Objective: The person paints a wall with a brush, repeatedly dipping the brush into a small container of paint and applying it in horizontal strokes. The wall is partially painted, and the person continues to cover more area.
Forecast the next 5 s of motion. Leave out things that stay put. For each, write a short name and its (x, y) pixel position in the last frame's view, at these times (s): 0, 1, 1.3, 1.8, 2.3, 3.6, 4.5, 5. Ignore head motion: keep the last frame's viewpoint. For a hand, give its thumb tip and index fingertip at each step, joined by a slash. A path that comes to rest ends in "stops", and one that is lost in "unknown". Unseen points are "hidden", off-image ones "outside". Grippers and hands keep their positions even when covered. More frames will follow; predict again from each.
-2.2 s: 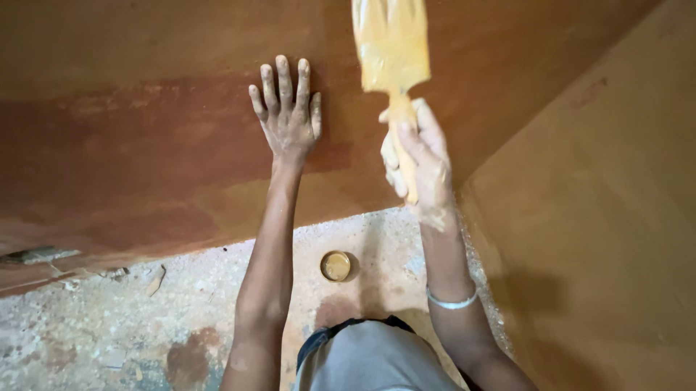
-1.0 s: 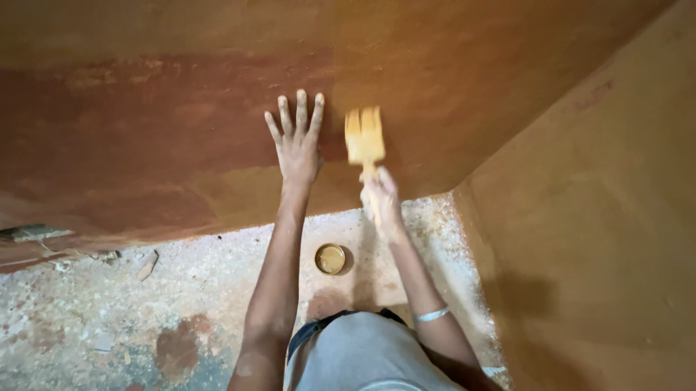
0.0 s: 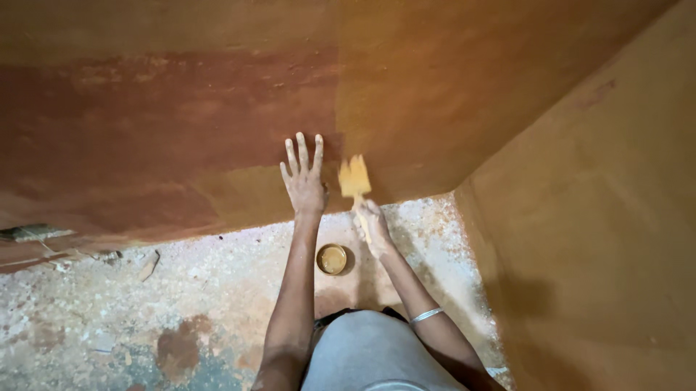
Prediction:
wide paintbrush coated in yellow paint: (357, 192) (359, 189) (373, 147) (353, 194) (363, 160) (356, 176) (359, 174) (365, 190)
right hand: (358, 204)/(355, 207) (360, 195)/(357, 201) (376, 172)/(367, 175) (353, 201)/(351, 206) (363, 179)/(358, 181) (358, 189)/(354, 194) (361, 189)/(357, 194) (369, 206)/(364, 206)

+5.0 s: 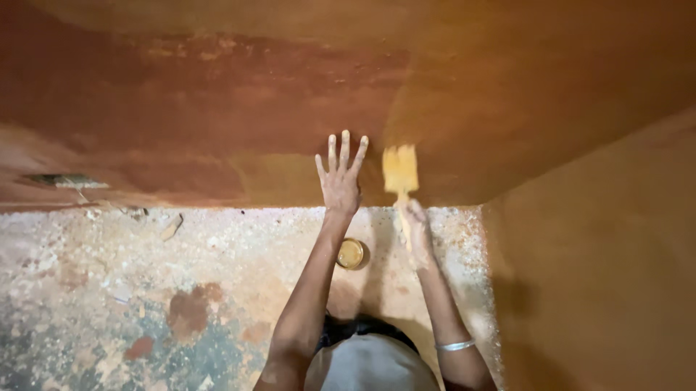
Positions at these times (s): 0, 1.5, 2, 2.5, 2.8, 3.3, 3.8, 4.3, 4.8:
wide paintbrush coated in yellow paint: (402, 189) (357, 258) (359, 262) (353, 262) (359, 263) (396, 173) (429, 67) (426, 71) (421, 92)
left hand: (346, 181)/(365, 137) (334, 264)/(322, 258) (328, 263)/(316, 257) (330, 267)/(317, 260) (326, 253)/(312, 245) (355, 89)/(352, 66) outside outside (381, 0)/outside
right hand: (403, 206)/(398, 205) (365, 263)/(361, 257) (365, 268)/(364, 261) (371, 283)/(357, 263) (368, 284)/(367, 263) (401, 193)/(397, 182) (431, 96)/(426, 87) (432, 98)/(424, 90) (428, 113)/(421, 104)

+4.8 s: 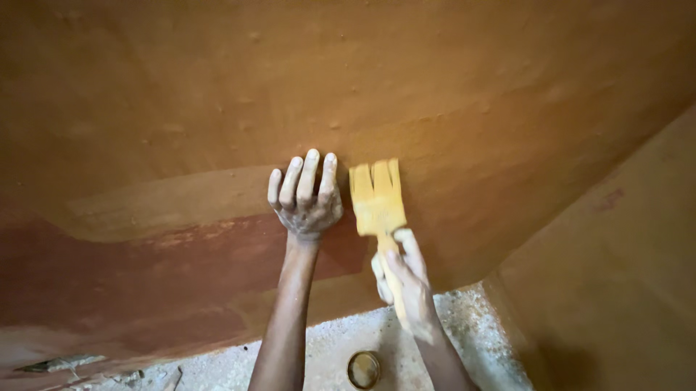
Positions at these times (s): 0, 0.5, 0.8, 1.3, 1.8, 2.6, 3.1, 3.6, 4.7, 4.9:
wide paintbrush coated in yellow paint: (382, 227) (383, 229) (385, 189) (403, 190) (401, 204) (385, 243) (379, 248) (378, 227) (394, 221) (383, 268)
right hand: (392, 245)/(385, 234) (391, 245)/(385, 236) (395, 217)/(389, 206) (412, 213)/(408, 203) (409, 225)/(404, 217) (393, 269)/(389, 256) (385, 264)/(381, 255) (384, 247)/(382, 240) (404, 246)/(403, 232) (389, 285)/(391, 282)

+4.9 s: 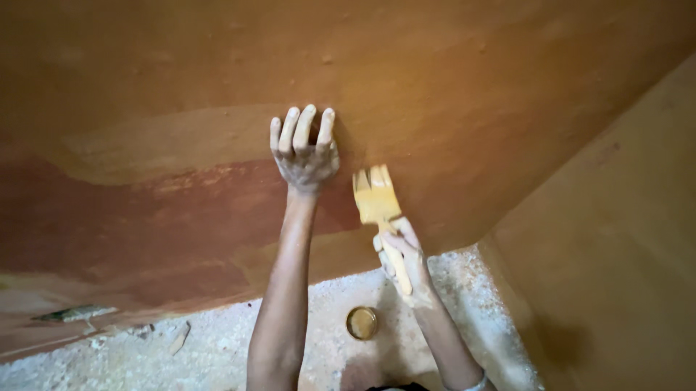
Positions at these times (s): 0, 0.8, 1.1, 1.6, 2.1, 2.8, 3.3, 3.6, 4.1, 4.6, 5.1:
wide paintbrush coated in yellow paint: (382, 218) (384, 206) (381, 218) (383, 217) (404, 172) (382, 209) (383, 237) (380, 208) (381, 227) (390, 179) (370, 232)
right hand: (387, 234)/(389, 231) (391, 223)/(391, 217) (386, 228)/(389, 228) (391, 234)/(392, 228) (416, 206)/(410, 181) (392, 224)/(393, 222) (388, 245)/(389, 244) (387, 224)/(390, 223) (387, 240)/(388, 237) (400, 206)/(399, 197) (375, 241)/(377, 241)

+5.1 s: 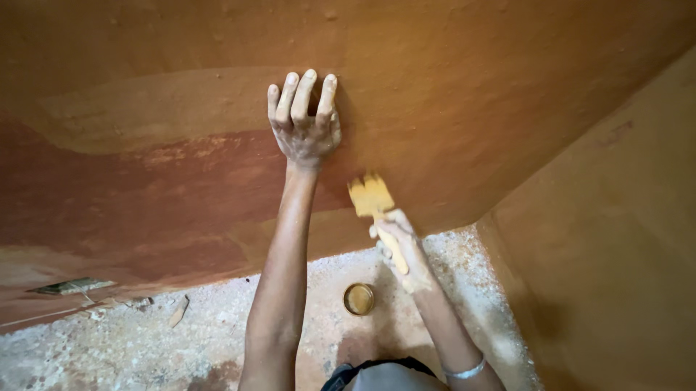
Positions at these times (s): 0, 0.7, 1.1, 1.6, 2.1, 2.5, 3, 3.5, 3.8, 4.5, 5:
wide paintbrush coated in yellow paint: (376, 212) (380, 212) (437, 120) (398, 211) (453, 103) (385, 214) (385, 109) (385, 172) (395, 108) (460, 111) (393, 210)
right hand: (381, 221)/(384, 221) (385, 219)/(387, 219) (451, 157)/(449, 147) (404, 222)/(403, 218) (462, 132)/(461, 125) (391, 223)/(392, 225) (393, 137)/(394, 134) (391, 190)/(392, 191) (406, 141)/(404, 130) (467, 144)/(466, 141) (396, 217)/(398, 224)

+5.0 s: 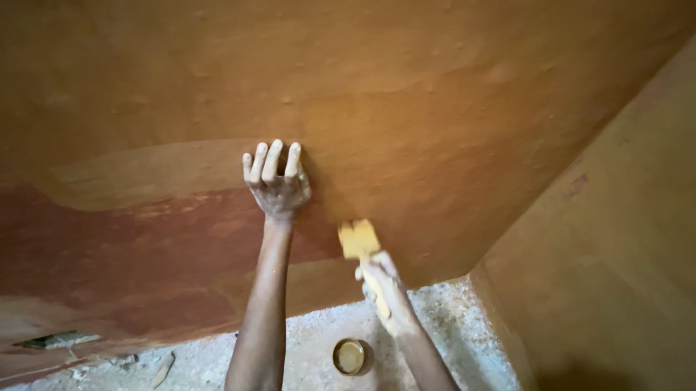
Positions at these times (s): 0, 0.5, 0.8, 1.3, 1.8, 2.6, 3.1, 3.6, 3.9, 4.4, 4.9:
wide paintbrush coated in yellow paint: (363, 254) (345, 191) (347, 265) (376, 173) (371, 202) (374, 200) (372, 220) (417, 130) (385, 211) (349, 187) (339, 200)
left hand: (294, 158)/(296, 144) (299, 166)/(301, 149) (300, 165)/(302, 148) (299, 167)/(301, 150) (298, 148)/(293, 131) (317, 100)/(328, 72) (325, 108)/(327, 73) (294, 151)/(284, 132) (290, 168)/(285, 152) (296, 171)/(291, 153) (302, 173)/(297, 156)
right hand: (365, 260)/(368, 267) (352, 208)/(354, 211) (350, 271)/(352, 273) (384, 195)/(386, 192) (379, 214)/(382, 219) (382, 212)/(385, 214) (379, 236)/(380, 234) (425, 163)/(427, 160) (390, 221)/(393, 223) (357, 202)/(360, 203) (347, 214)/(351, 206)

